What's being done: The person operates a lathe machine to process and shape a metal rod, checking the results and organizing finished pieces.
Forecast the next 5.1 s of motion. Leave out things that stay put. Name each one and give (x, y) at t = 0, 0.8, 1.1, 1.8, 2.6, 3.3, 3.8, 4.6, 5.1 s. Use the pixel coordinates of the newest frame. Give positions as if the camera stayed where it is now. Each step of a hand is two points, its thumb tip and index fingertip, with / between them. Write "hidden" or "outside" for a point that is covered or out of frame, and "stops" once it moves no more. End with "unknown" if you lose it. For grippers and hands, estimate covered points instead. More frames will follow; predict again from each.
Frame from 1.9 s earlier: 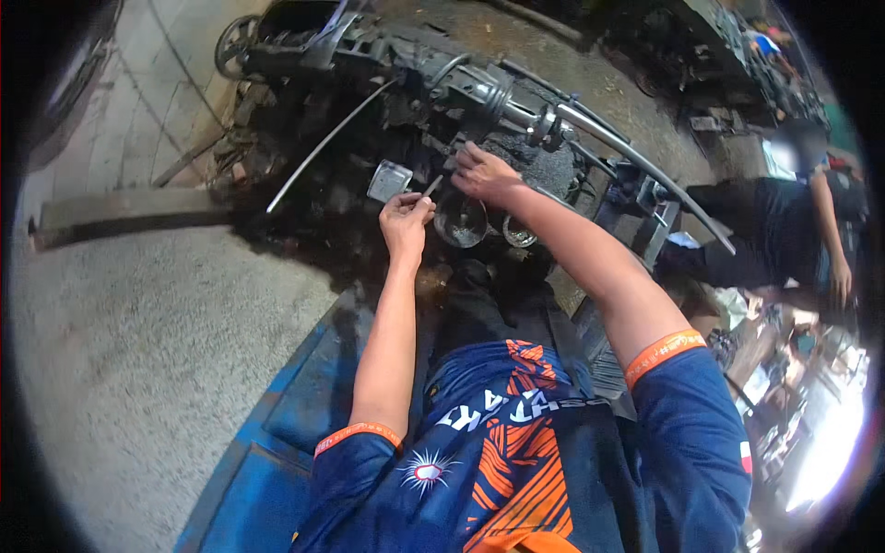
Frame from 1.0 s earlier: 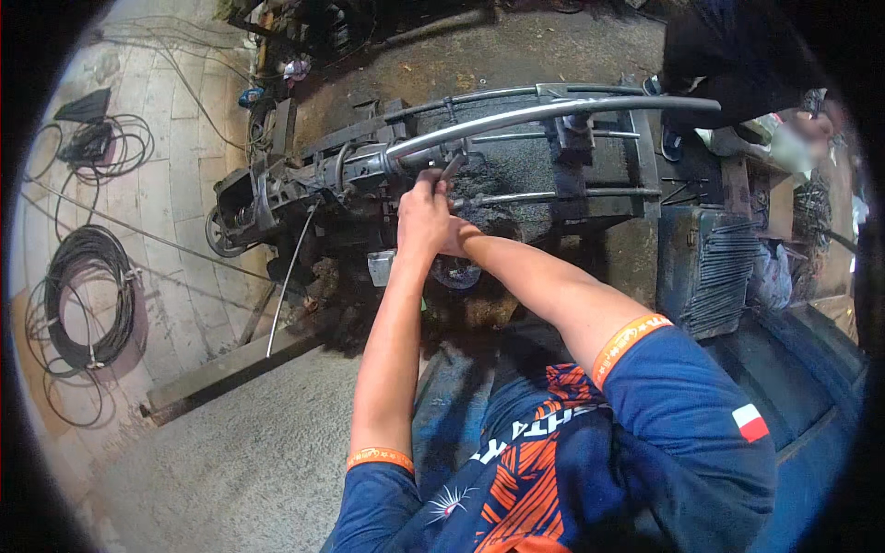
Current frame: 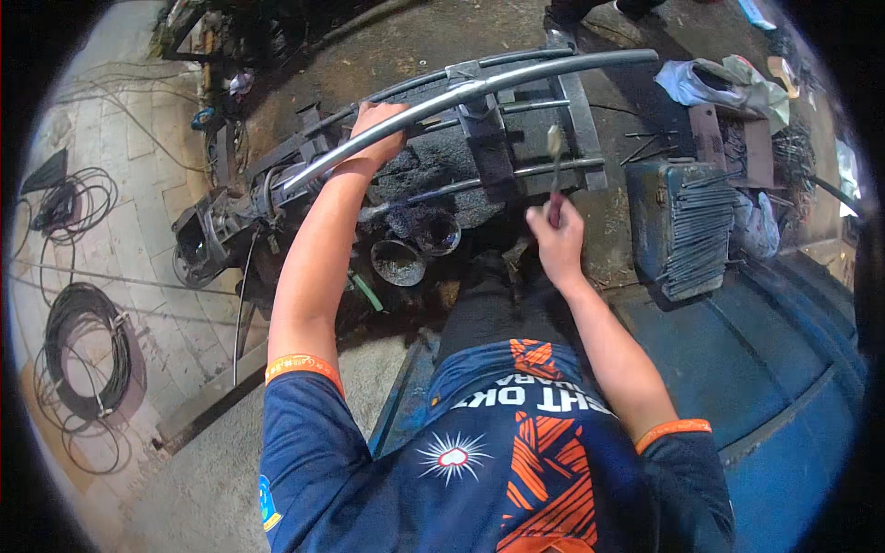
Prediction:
toothbrush with reddish handle: (556, 176) (680, 65) (702, 67) (527, 176) (502, 163) (505, 147) (506, 150) (486, 157) (486, 151)
sliding vise carriage with long T-handle: (483, 124) (526, 113) (559, 108) stops
steel rod workpiece: (449, 123) (487, 114) (511, 108) stops
left hand: (399, 123)/(408, 119) (444, 116)/(450, 115) (471, 111)/(459, 114) (466, 114)/(461, 107) (454, 111)/(450, 114) (463, 114)/(466, 104) (461, 116)/(454, 117) (457, 115)/(456, 115) (439, 117)/(429, 108)
right hand: (530, 211)/(543, 216) (639, 42)/(642, 58) (672, 48)/(675, 64) (530, 201)/(531, 194) (506, 192)/(509, 170) (511, 173)/(512, 152) (513, 173)/(514, 154) (494, 181)/(494, 160) (496, 180)/(494, 158)

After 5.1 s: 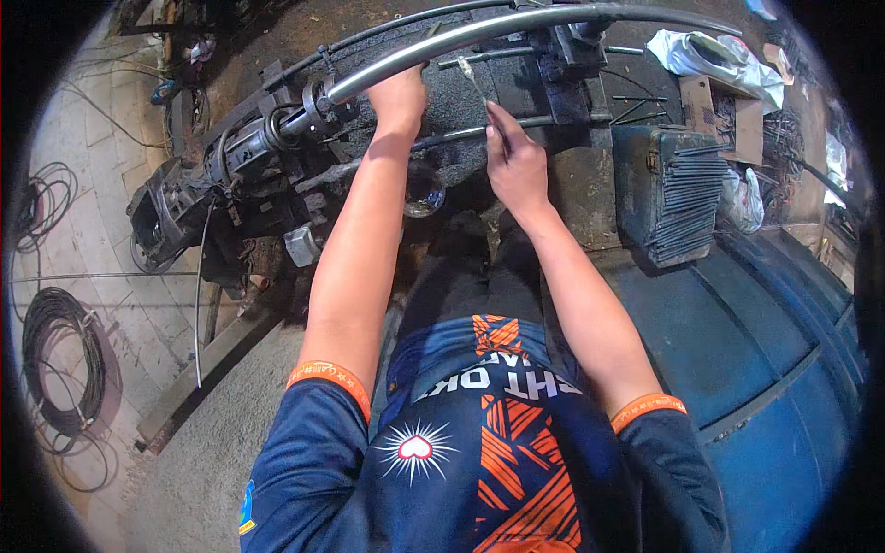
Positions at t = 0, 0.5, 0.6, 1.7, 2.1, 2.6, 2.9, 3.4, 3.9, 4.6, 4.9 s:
flat metal file: (429, 35) hidden hidden hidden (429, 118) (517, 145) (537, 137) (390, 186) (214, 292) (138, 240) (146, 216)
toothbrush with reddish handle: (483, 97) (472, 95) (456, 111) (491, 92) (526, 156) (560, 156) (556, 142) hidden hidden hidden hidden
thin steel gear lever: (199, 293) (199, 293) (199, 293) (199, 293) (199, 293) (199, 293) (199, 293) (199, 293) (188, 274) (176, 250) (186, 248)
round metal pulley wheel: (147, 254) (147, 254) (147, 254) (147, 254) (147, 254) (147, 254) (147, 254) (147, 254) (147, 254) (141, 255) (143, 237)
left hand: (425, 61)/(413, 51) (419, 68)/(412, 60) (418, 66)/(411, 58) (418, 64)/(411, 60) (442, 115)/(434, 110) (518, 149)/(511, 151) (544, 127)/(534, 141) (391, 177)/(404, 184) (200, 280)/(210, 263) (138, 243)/(133, 239) (141, 220)/(134, 215)
right hand: (493, 130)/(492, 106) (484, 127)/(480, 102) (477, 130)/(470, 105) (501, 126)/(502, 101) (539, 184)/(548, 165) (559, 169)/(568, 153) (552, 157)/(557, 134) (419, 168)/(402, 154) (227, 259)/(243, 255) (171, 239)/(176, 215) (176, 231)/(178, 205)

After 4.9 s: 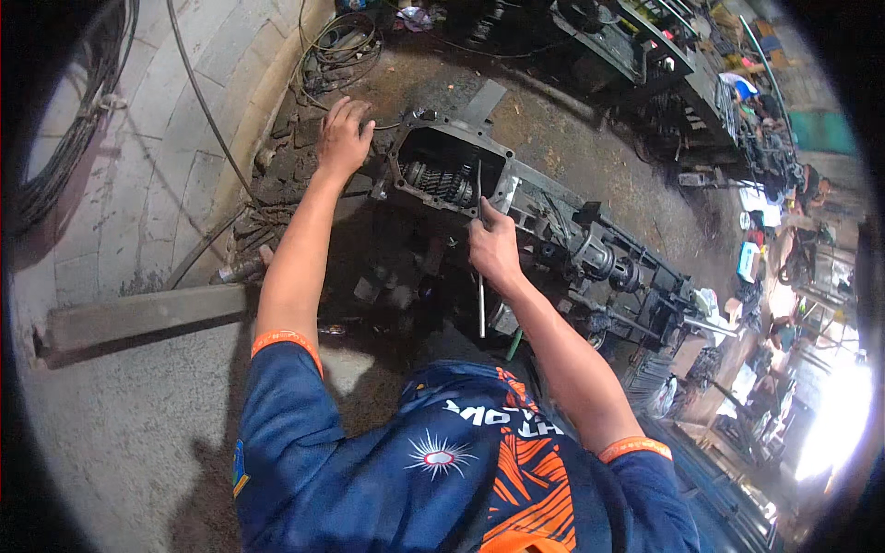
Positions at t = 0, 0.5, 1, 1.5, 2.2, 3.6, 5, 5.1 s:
thin steel gear lever: (480, 249) (509, 239) (507, 180) (519, 157) (564, 302) (536, 330) (512, 325) (512, 325)
round metal pulley wheel: (353, 138) (352, 148) (347, 154) (349, 147) (353, 149) (377, 174) stops
left hand: (371, 122)/(366, 104) (377, 137)/(367, 107) (373, 137)/(367, 108) (378, 129)/(375, 103) (365, 164)/(365, 151) (538, 293)/(543, 278) (609, 225)/(599, 223) (605, 221)/(596, 223)
right hand: (475, 220)/(483, 196) (511, 250)/(511, 232) (481, 200)/(480, 202) (486, 176)/(480, 174) (560, 308)/(560, 290) (548, 301)/(539, 292) (697, 308)/(688, 299) (696, 307)/(687, 298)

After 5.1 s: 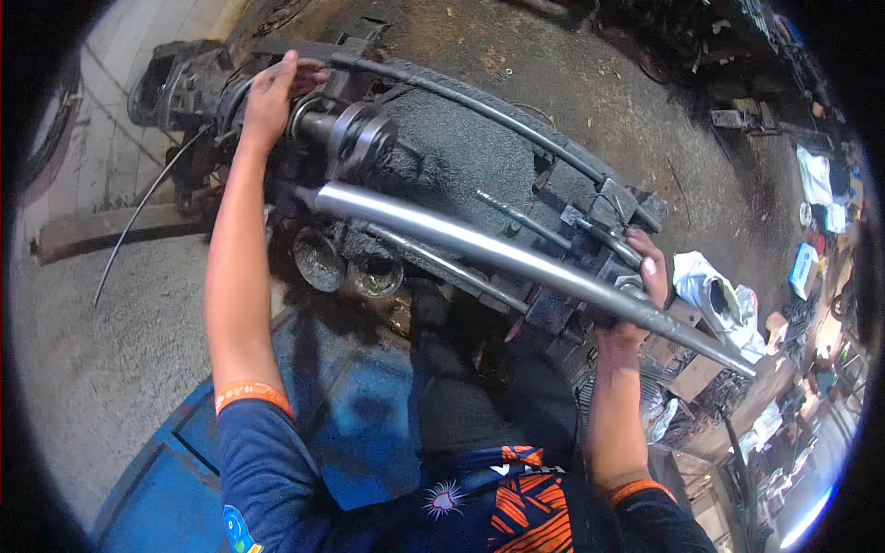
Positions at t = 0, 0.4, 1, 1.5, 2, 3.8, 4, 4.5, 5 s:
sliding vise carriage with long T-handle: (588, 276) (584, 281) (550, 266) (522, 254) (514, 253) (522, 204) (526, 204) (529, 198) (505, 202)
steel rod workpiece: (532, 225) (532, 207) (479, 173) (456, 157) (443, 146) (422, 182) (398, 203) stops
green switch lever: (264, 259) (264, 259) hidden hidden hidden hidden hidden (268, 241) (263, 252)
left hand: (293, 53)/(320, 64) (291, 52)/(318, 65) (279, 53)/(315, 61) (281, 54)/(315, 61) (279, 56)/(316, 64) (320, 67)/(326, 65) (276, 189)/(277, 175) (287, 253)/(273, 234) (281, 263)/(268, 255)
right hand: (651, 262)/(629, 236) (637, 268)/(616, 243) (590, 230)/(569, 211) (562, 211)/(544, 192) (552, 209)/(536, 190) (558, 173)/(539, 159) (530, 247)/(553, 217) (502, 146)/(529, 149) (482, 150)/(504, 159)

